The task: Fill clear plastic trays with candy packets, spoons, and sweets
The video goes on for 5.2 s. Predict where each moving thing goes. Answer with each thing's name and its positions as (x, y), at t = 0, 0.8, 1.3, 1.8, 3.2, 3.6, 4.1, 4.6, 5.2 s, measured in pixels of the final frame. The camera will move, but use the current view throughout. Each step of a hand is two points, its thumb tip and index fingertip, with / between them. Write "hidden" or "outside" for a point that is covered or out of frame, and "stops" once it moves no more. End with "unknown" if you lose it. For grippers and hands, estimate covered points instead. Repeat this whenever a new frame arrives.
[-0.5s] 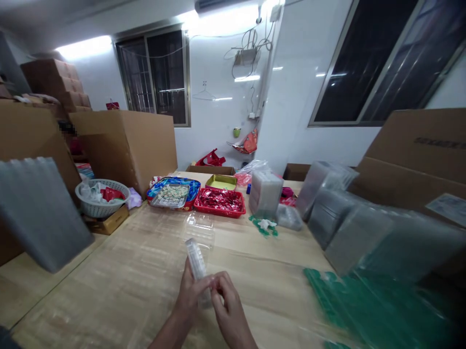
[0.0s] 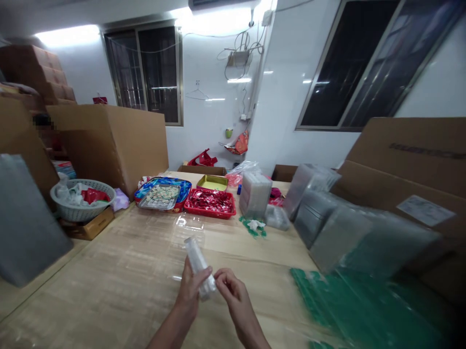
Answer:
stack of clear plastic trays: (199, 268) (191, 276) (189, 285) (181, 291) (76, 270) (168, 310) (172, 316) (173, 318) (172, 314)
clear plastic tray: (205, 269) (215, 266) stops
clear plastic tray: hidden hidden hidden (195, 286) (223, 299) stops
left hand: (210, 266)/(203, 258) (206, 273)/(200, 265) (203, 288)/(196, 271) (195, 294)/(190, 282) (107, 263)/(97, 248) (179, 312)/(177, 299) (186, 321)/(182, 302) (193, 334)/(187, 303) (187, 328)/(181, 303)
right hand: (217, 276)/(220, 288) (200, 299)/(202, 307) (202, 296)/(203, 310) (207, 299)/(212, 313) (234, 306)/(236, 299) (174, 348)/outside outside outside (186, 334)/outside

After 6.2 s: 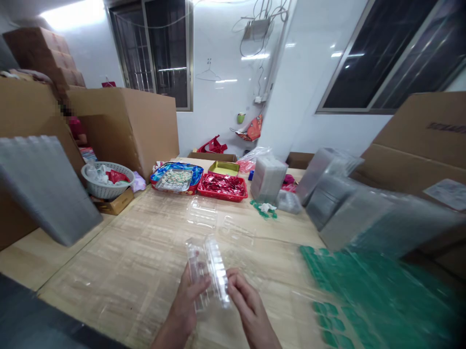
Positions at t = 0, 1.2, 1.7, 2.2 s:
stack of clear plastic trays: (197, 273) (177, 287) (175, 279) (193, 270)
clear plastic tray: (240, 262) (240, 262) (237, 245) (236, 236)
clear plastic tray: (217, 271) (230, 314) (238, 295) (238, 295)
left hand: (208, 275)/(199, 258) (179, 282)/(177, 262) (176, 281)/(176, 262) (183, 265)/(196, 262)
right hand: (229, 281)/(229, 295) (257, 315)/(254, 304) (247, 283)/(237, 260) (245, 261)/(229, 230)

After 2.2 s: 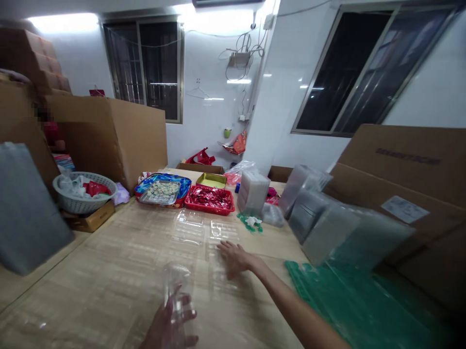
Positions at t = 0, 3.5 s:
stack of clear plastic trays: (177, 298) (220, 195)
left hand: (166, 293)/(181, 286) (208, 242)/(196, 225)
right hand: (233, 281)/(217, 245) (240, 196)/(241, 205)

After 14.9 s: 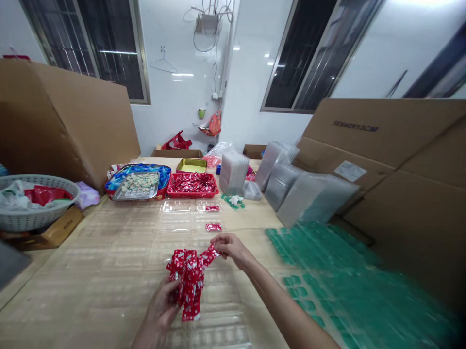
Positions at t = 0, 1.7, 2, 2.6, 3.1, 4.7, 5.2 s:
bunch of red candy packets: (188, 279) hidden outside outside (160, 340) hidden hidden
red candy packet: hidden hidden (198, 338) outside hidden outside outside
red candy packet: hidden hidden hidden hidden hidden (148, 285) (169, 281)
right hand: (214, 248)/(212, 245) (216, 302)/(216, 304) (200, 326)/(203, 320) outside/(255, 348) outside (140, 290)/(138, 280) (171, 281)/(176, 265)

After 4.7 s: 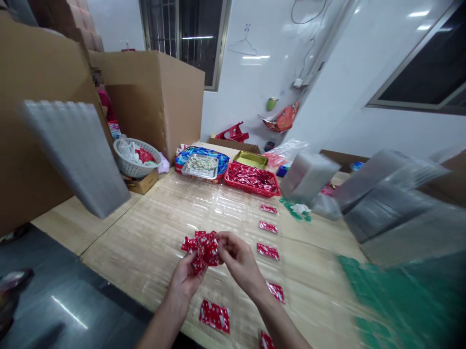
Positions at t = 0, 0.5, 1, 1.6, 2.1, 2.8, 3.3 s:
bunch of red candy packets: hidden hidden (179, 251) (186, 254) (201, 239) (214, 227) (220, 224)
red candy packet: (214, 246) (231, 251) (218, 265) (223, 267) (223, 267) (223, 267) hidden
red candy packet: hidden hidden (208, 249) (223, 237) (233, 235) stops
right hand: (216, 246)/(213, 239) (244, 252)/(244, 242) (227, 260)/(225, 253) (225, 232)/(223, 234) (220, 240)/(221, 240) (234, 205)/(232, 205) (237, 197)/(238, 196)

